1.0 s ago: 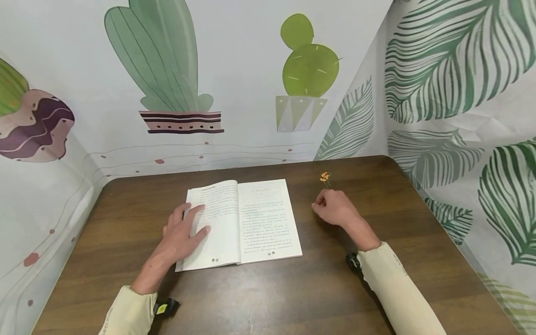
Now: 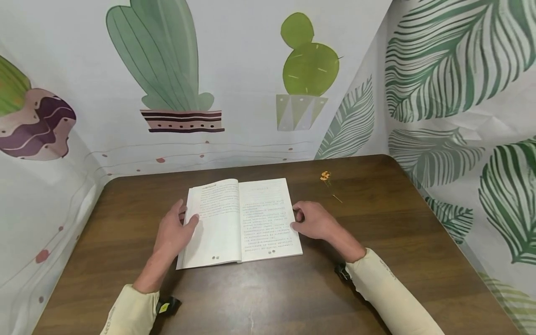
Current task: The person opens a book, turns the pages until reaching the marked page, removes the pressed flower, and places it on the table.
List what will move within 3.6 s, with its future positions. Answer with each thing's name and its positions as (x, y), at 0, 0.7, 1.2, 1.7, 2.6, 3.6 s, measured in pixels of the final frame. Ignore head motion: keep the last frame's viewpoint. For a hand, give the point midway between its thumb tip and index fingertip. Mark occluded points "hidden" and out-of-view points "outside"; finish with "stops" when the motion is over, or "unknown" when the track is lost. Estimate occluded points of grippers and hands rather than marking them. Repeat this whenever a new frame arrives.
paperback book with yellow cover: (240, 222) (243, 221) (244, 220) (247, 220) (265, 218) (267, 217)
left hand: (189, 208) (196, 206) (201, 207) (207, 207) (248, 217) (280, 254)

